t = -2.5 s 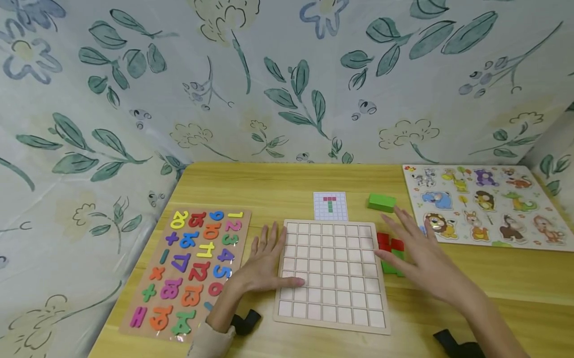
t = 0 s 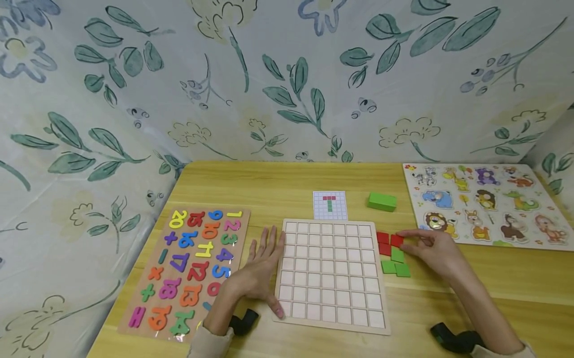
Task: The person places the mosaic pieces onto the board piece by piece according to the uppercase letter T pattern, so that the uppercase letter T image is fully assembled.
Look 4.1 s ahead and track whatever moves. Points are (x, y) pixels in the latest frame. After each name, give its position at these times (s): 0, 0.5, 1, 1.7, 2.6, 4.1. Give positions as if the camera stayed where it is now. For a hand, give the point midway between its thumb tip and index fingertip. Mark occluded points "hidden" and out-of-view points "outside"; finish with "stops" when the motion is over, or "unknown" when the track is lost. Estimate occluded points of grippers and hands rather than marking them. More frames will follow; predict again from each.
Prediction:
red square tile: (396, 241) (397, 239) (395, 233) (343, 239) stops
right hand: (404, 239) (406, 240) (401, 236) (349, 241) (347, 242) (390, 236)

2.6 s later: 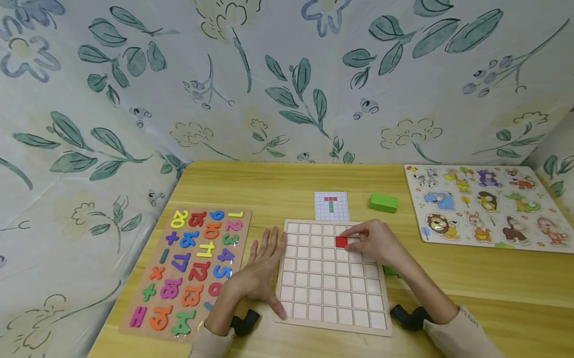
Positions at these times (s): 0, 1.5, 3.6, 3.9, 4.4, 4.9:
red square tile: hidden (384, 238) (380, 231) (356, 234) (333, 241) (330, 241)
right hand: (348, 243) (391, 237) (388, 233) (364, 236) (341, 242) (336, 242)

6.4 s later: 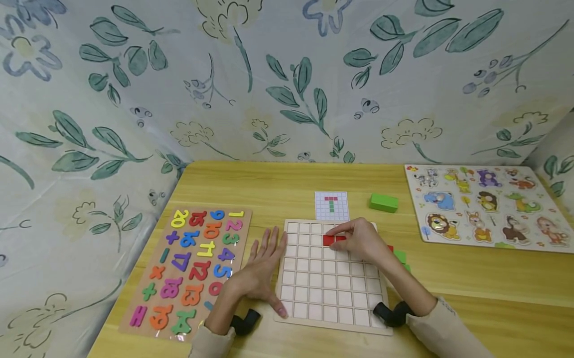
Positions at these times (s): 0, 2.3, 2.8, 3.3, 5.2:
red square tile: (389, 249) (388, 245) (389, 243) (388, 241) (316, 239)
right hand: (334, 243) (391, 246) (394, 244) (394, 244) (321, 242)

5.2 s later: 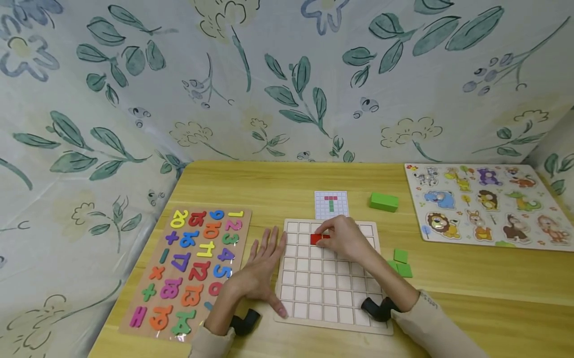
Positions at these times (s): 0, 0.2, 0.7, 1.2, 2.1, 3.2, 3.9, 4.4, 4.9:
green square tile: (401, 256) (401, 256) (401, 256) (401, 256) (401, 256) (399, 249) (401, 248) (367, 244) (332, 251)
right hand: (320, 241) (320, 242) (319, 242) (327, 238) (404, 245) (403, 249) (406, 249) (373, 245) (336, 254)

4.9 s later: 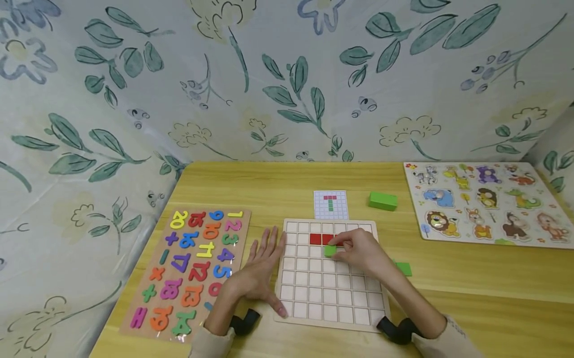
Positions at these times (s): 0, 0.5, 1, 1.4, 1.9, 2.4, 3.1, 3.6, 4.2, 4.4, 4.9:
green square tile: (404, 268) (404, 268) (404, 268) (404, 268) (404, 268) (404, 268) (404, 268) (404, 268) (404, 269) (404, 268) (374, 257)
right hand: (335, 254) (333, 255) (332, 256) (332, 255) (335, 251) (375, 245) (406, 267) (410, 270) (409, 270) (410, 268) (379, 259)

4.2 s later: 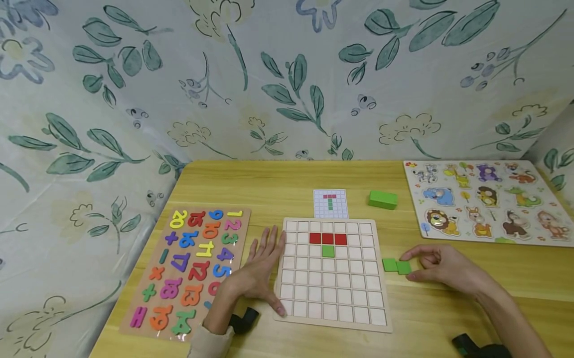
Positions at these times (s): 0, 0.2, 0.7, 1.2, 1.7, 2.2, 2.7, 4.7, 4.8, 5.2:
green square tile: (404, 267) (404, 266) (374, 255) (333, 263) (329, 263) stops
right hand: (409, 269) (410, 267) (379, 258) (339, 268) (334, 268) (332, 269) (331, 269) (397, 265) stops

